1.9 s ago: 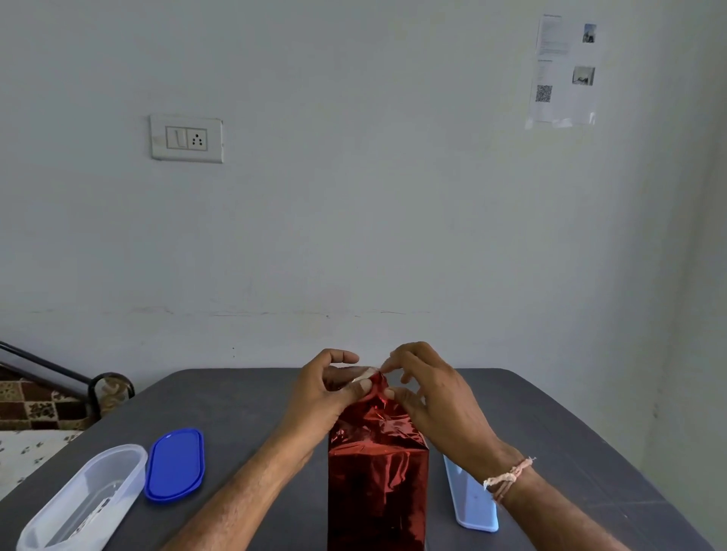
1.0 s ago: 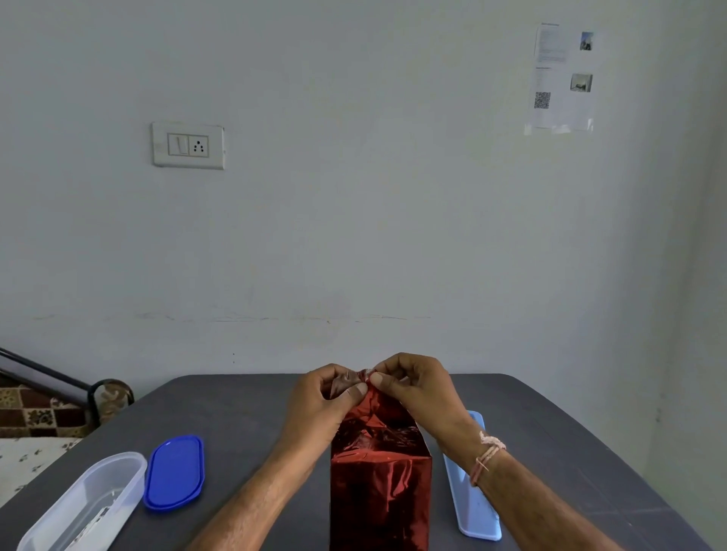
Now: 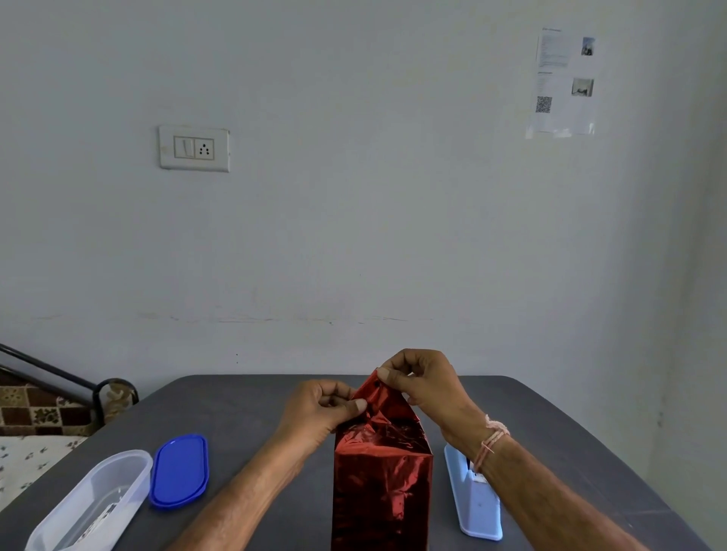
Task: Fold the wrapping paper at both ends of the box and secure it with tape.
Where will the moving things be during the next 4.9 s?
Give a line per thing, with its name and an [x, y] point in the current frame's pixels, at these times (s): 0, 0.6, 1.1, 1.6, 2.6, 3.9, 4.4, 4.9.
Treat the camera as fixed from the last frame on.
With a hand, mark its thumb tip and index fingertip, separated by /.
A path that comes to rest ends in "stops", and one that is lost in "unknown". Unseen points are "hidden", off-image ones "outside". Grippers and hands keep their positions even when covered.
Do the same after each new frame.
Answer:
box wrapped in red foil paper: [383, 475] [380, 475] [381, 475] [382, 474] [383, 511] [382, 537] [365, 522] [366, 514]
left hand: [366, 405]/[364, 404] [377, 405]/[373, 409] [383, 403]/[374, 407] [363, 409]/[363, 401] [385, 467]/[367, 412] [388, 479]/[362, 436] [341, 429]/[346, 448] [367, 440]/[362, 425]
right hand: [379, 371]/[383, 378] [381, 372]/[378, 376] [375, 374]/[377, 378] [377, 375]/[380, 379] [383, 410]/[388, 411] [390, 461]/[388, 460] [386, 428]/[397, 452] [376, 424]/[393, 437]

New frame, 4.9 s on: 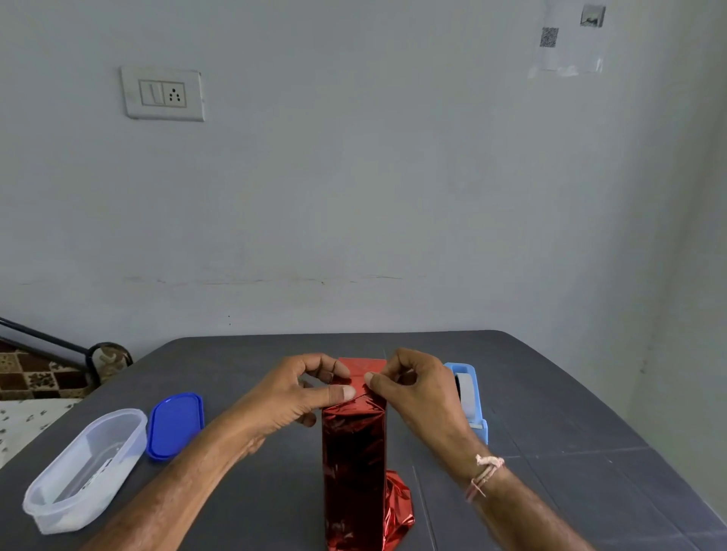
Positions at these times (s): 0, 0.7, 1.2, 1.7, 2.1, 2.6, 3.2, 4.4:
left hand: [356, 390]/[351, 377] [371, 380]/[362, 365] stops
right hand: [366, 376]/[382, 387] [379, 373]/[376, 370] [393, 365]/[393, 366] [470, 403]/[477, 422] [470, 418]/[481, 422] [467, 416]/[476, 423] [470, 422]/[477, 431] [478, 460]/[481, 485]

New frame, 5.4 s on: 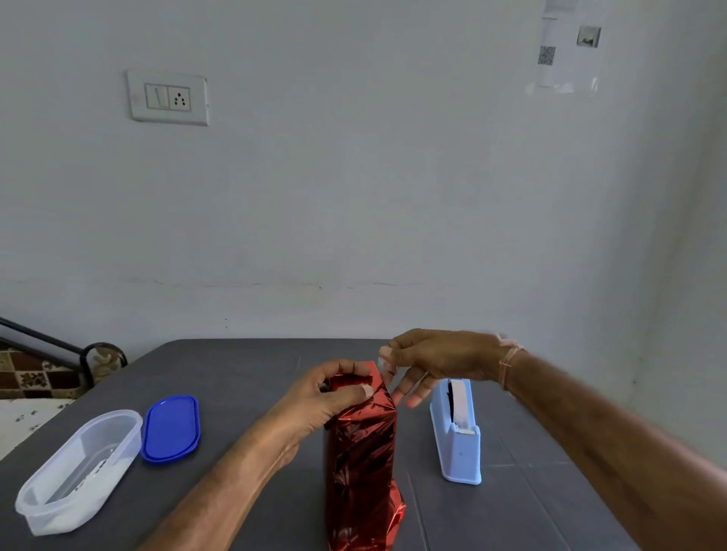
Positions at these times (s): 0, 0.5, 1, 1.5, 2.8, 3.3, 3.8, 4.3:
right hand: [378, 351]/[382, 377] [357, 367]/[371, 386] [357, 386]/[385, 380] [367, 383]/[398, 371] [369, 396]/[362, 419] [370, 392]/[362, 419] [366, 372]/[371, 385] [374, 375]/[365, 393]

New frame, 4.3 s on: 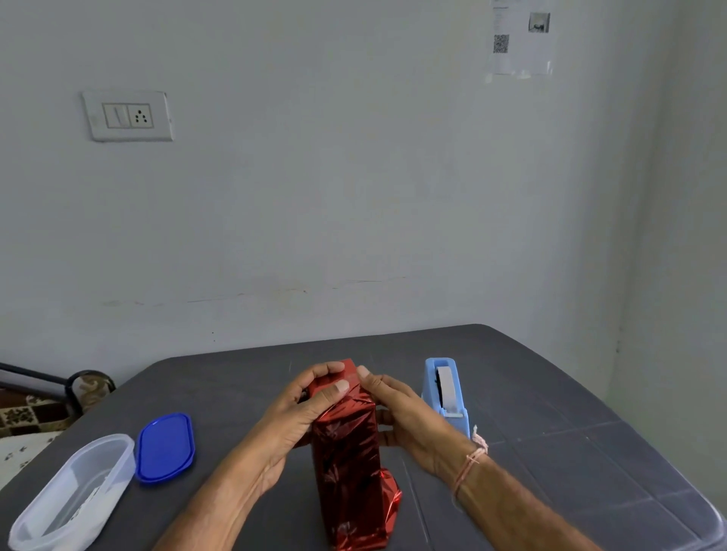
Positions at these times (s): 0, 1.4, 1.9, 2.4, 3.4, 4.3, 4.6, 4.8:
box wrapped in red foil paper: [349, 457] [337, 437] [337, 476] [345, 442] [354, 447] [355, 442] [353, 448] [352, 453]
left hand: [348, 383]/[346, 365] [295, 365]/[328, 402] [320, 456]/[312, 471] [323, 418]/[308, 383] [378, 342]/[370, 322] [310, 416]/[284, 355] [352, 437]/[316, 368] [352, 440]/[316, 368]
right hand: [357, 371]/[353, 390] [359, 405]/[336, 440] [343, 427]/[358, 412] [369, 393]/[365, 364] [369, 417]/[375, 364] [370, 418]/[378, 361] [406, 343]/[411, 307] [334, 355]/[312, 306]

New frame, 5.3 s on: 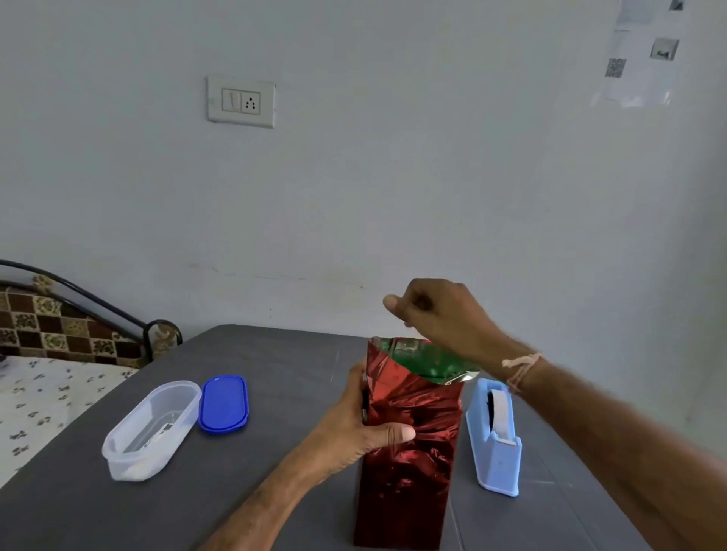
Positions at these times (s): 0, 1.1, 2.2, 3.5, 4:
left hand: [411, 433]/[387, 363] [413, 429]/[377, 346] [403, 386]/[400, 377] [416, 398]/[400, 375] [415, 397]/[399, 372]
right hand: [385, 294]/[407, 321] [398, 376]/[421, 395] [419, 378]/[435, 414] [497, 433]/[511, 447] [499, 437]/[506, 441]

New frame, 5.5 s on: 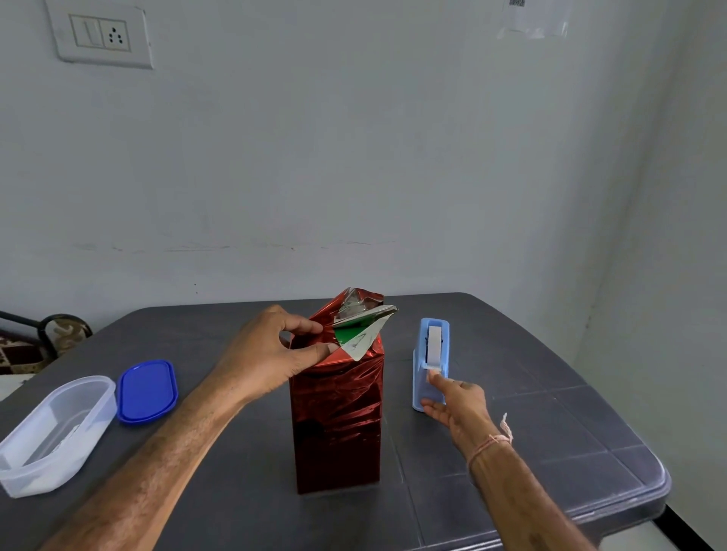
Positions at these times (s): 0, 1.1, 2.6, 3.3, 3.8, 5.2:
box wrapped in red foil paper: [337, 400] [336, 401] [337, 399] [336, 393] [338, 381] [339, 387]
light blue tape dispenser: [432, 364] [416, 345] stops
left hand: [335, 344]/[323, 323] [337, 347]/[324, 320] [338, 344]/[324, 321] [332, 316]/[328, 303] [355, 308]/[371, 297] [357, 292]/[359, 296]
right hand: [427, 373]/[435, 384] [399, 263]/[394, 282] [343, 315]/[348, 289] [375, 335]/[369, 316] [372, 349]/[375, 318] [369, 328]/[362, 312]

